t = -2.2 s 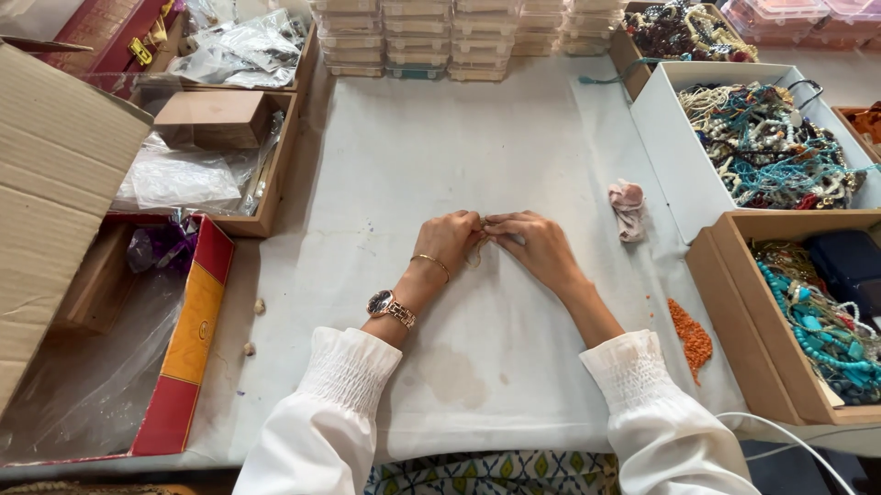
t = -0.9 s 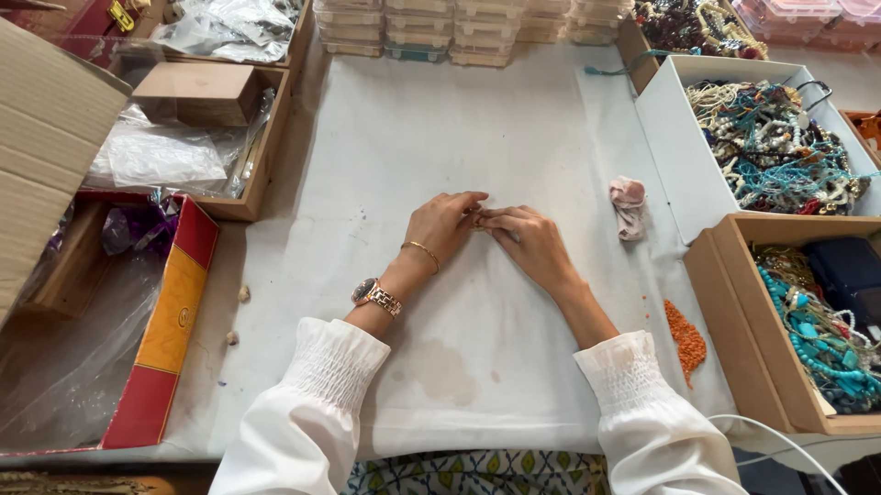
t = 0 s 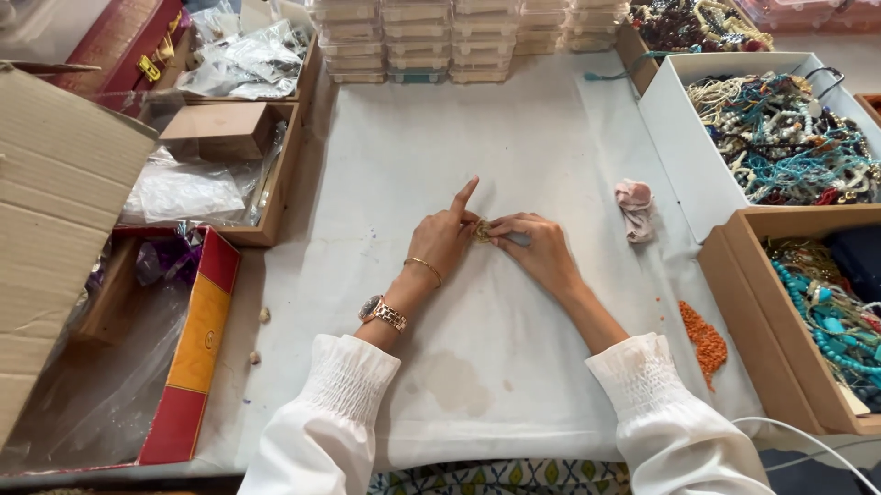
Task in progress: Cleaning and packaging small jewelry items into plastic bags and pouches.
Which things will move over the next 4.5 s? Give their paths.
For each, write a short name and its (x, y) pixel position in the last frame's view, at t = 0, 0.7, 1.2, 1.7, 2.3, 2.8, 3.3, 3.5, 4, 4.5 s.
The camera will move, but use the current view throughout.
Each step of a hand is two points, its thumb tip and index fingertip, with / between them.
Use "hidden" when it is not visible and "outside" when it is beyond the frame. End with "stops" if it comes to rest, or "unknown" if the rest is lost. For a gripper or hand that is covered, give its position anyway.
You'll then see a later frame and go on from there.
small clear zip bag: hidden hidden hidden hidden hidden hidden hidden hidden (172, 152) (275, 162)
left hand: (473, 228)/(473, 174) (473, 229)/(479, 223) (477, 227)/(475, 220) (473, 221)/(473, 217) (60, 247)/(119, 226) unknown

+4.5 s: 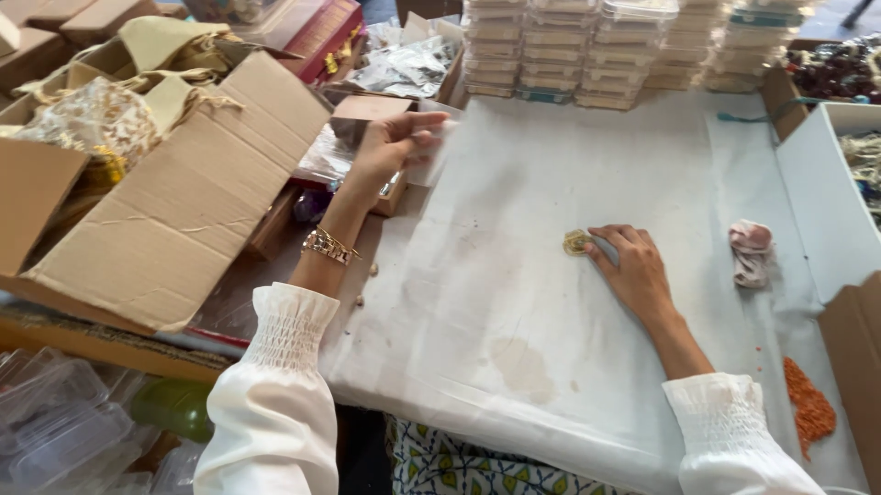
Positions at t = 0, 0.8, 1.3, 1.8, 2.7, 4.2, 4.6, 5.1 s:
small clear zip bag: (431, 144) (601, 228) (584, 218) (595, 218) (587, 212) (597, 210) (593, 213) (590, 221)
left hand: (427, 140)/(443, 118) (578, 213)/(576, 193) (606, 256)/(596, 240) (598, 250)/(590, 249) (591, 239)/(584, 231) (597, 249)/(581, 233) (595, 244)/(583, 235) (600, 248)/(597, 231)
right hand: (587, 247)/(592, 231) (623, 233)/(616, 230) (619, 235)/(605, 236) (602, 245)/(604, 238) (612, 236)/(602, 234) (602, 244)/(603, 238) (610, 240)/(603, 235) (606, 247)/(601, 239)

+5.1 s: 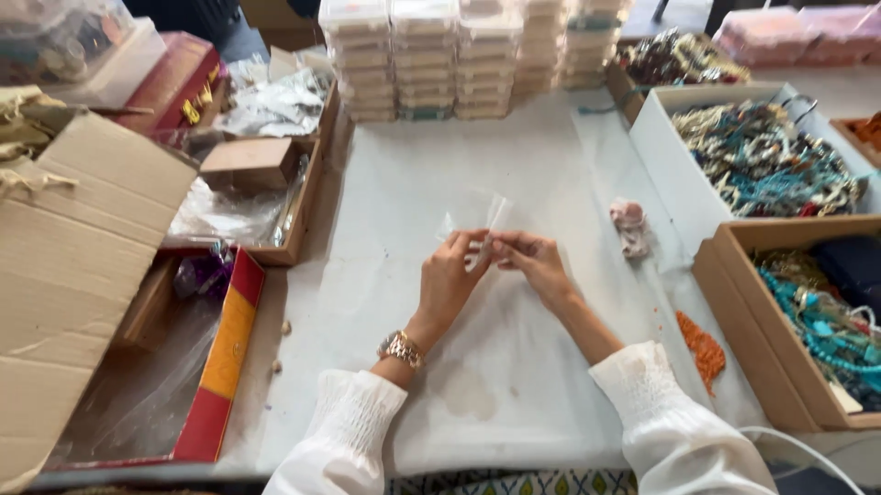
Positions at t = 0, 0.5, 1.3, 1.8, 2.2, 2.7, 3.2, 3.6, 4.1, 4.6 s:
small clear zip bag: (478, 224) (479, 219) (475, 218) (465, 215) (491, 218) (480, 223) (484, 224) (477, 219) (459, 243) (463, 244)
left hand: (493, 249)/(486, 232) (494, 248)/(490, 227) (474, 239)/(468, 213) (490, 243)/(480, 232) (480, 249)/(482, 239) (483, 249)/(472, 244) (482, 251)/(473, 239) (490, 249)/(480, 237) (498, 297)/(492, 212) (501, 289)/(487, 208)
right hand: (499, 245)/(493, 237) (501, 239)/(496, 235) (508, 228)/(490, 236) (496, 236)/(494, 243) (501, 236)/(491, 235) (499, 244)/(495, 234) (508, 238)/(506, 217) (498, 240)/(499, 221) (491, 251)/(505, 203) (499, 246)/(505, 208)

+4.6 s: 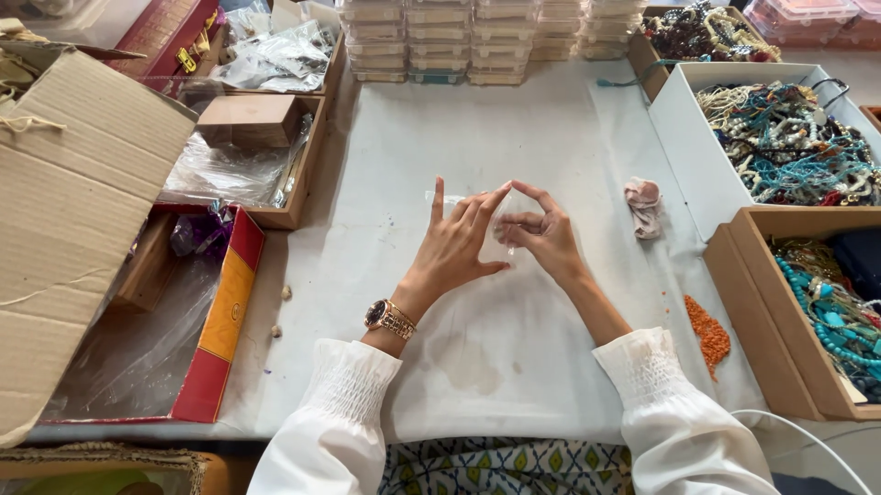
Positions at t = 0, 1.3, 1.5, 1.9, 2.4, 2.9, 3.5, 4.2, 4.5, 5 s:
small gold chain jewelry: hidden (511, 226) (523, 220) (503, 223) (494, 238) (496, 239) (506, 241) (492, 216) (459, 216) (484, 228)
small clear zip bag: (472, 220) (474, 223) (477, 223) (475, 228) (479, 234) (485, 232) (493, 234) (484, 210) (461, 190) (478, 197)
left hand: (509, 269)/(502, 184) (498, 256)/(464, 172) (497, 260)/(467, 176) (503, 266)/(476, 183) (504, 266)/(475, 183) (506, 268)/(474, 180) (514, 270)/(476, 183) (508, 232)/(449, 166) (495, 206)/(421, 159) (505, 214)/(431, 164)
right hand: (509, 224)/(517, 184) (515, 232)/(508, 220) (524, 226)/(518, 212) (499, 225)/(495, 208) (514, 224)/(512, 209) (509, 225)/(510, 221) (517, 227)/(518, 221) (525, 198)/(518, 187) (531, 198)/(526, 185) (492, 229)/(492, 208)

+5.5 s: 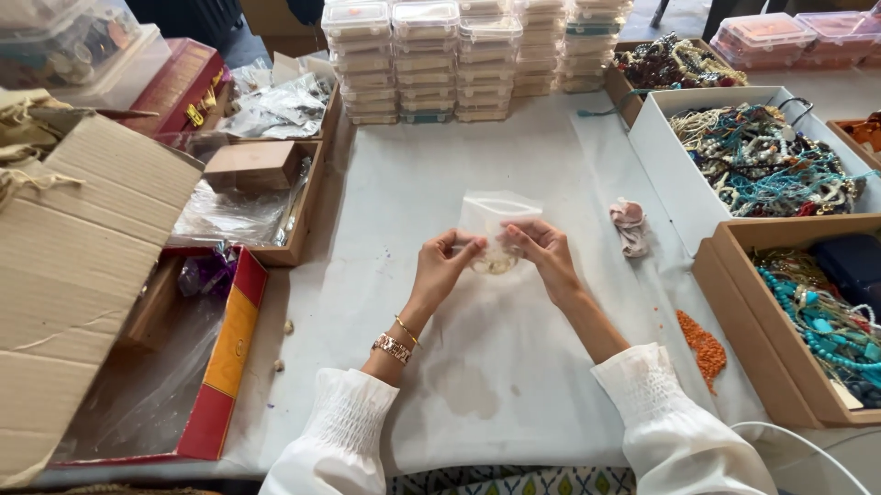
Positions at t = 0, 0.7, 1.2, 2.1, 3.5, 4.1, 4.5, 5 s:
small gold chain jewelry: (493, 264) (500, 241) (509, 246) (489, 249) (493, 250) (487, 253) (487, 250) (489, 257)
small clear zip bag: (497, 232) (479, 209) (491, 243) (504, 223) (492, 234) (494, 241) (494, 238) (495, 249)
left hand: (482, 242)/(481, 242) (475, 238)/(478, 236) (483, 253)/(482, 245) (471, 237)/(475, 232) (482, 251)/(475, 238) (473, 241)/(473, 228) (467, 239)/(470, 229) (462, 246)/(472, 234)
right hand: (516, 227)/(506, 225) (516, 229)/(512, 222) (525, 228)/(526, 223) (516, 234)/(498, 231) (522, 229)/(505, 232) (511, 250)/(505, 230) (513, 243)/(509, 226) (523, 248)/(512, 236)

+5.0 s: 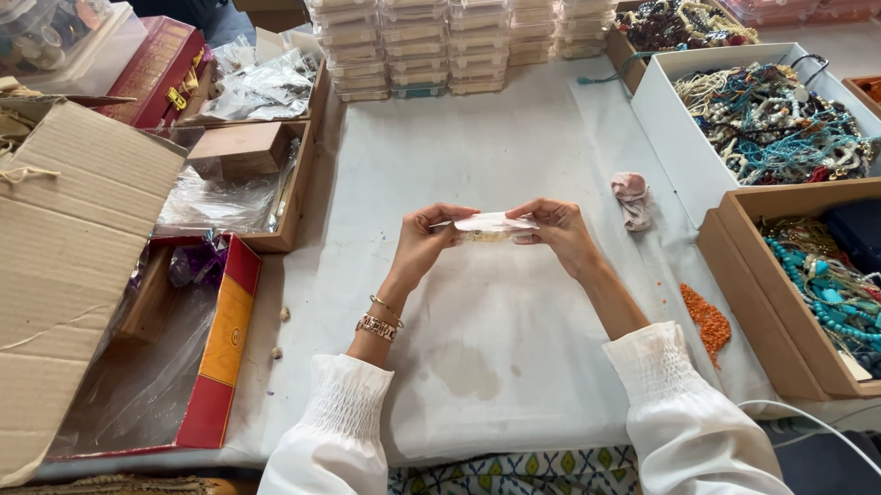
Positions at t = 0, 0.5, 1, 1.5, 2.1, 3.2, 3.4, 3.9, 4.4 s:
small gold chain jewelry: (489, 235) (494, 232) (498, 228) (500, 224) (503, 230) (493, 225) (491, 227) (492, 241) (466, 239)
small clear zip bag: (494, 227) (500, 226) (501, 221) (504, 218) (505, 226) (496, 220) (497, 222) (495, 235) (470, 225)
left hand: (460, 225)/(471, 212) (485, 236)/(486, 223) (483, 231)/(482, 211) (474, 227)/(469, 193) (475, 229)/(470, 195) (466, 217)/(460, 201) (467, 220)/(456, 206) (486, 235)/(484, 208) (458, 227)/(469, 204)
right hand: (524, 225)/(512, 213) (524, 217)/(512, 213) (521, 204)/(516, 209) (532, 202)/(527, 202) (535, 199)/(531, 200) (530, 205)/(527, 195) (529, 204)/(527, 196) (518, 214)/(514, 207) (526, 203)/(519, 195)

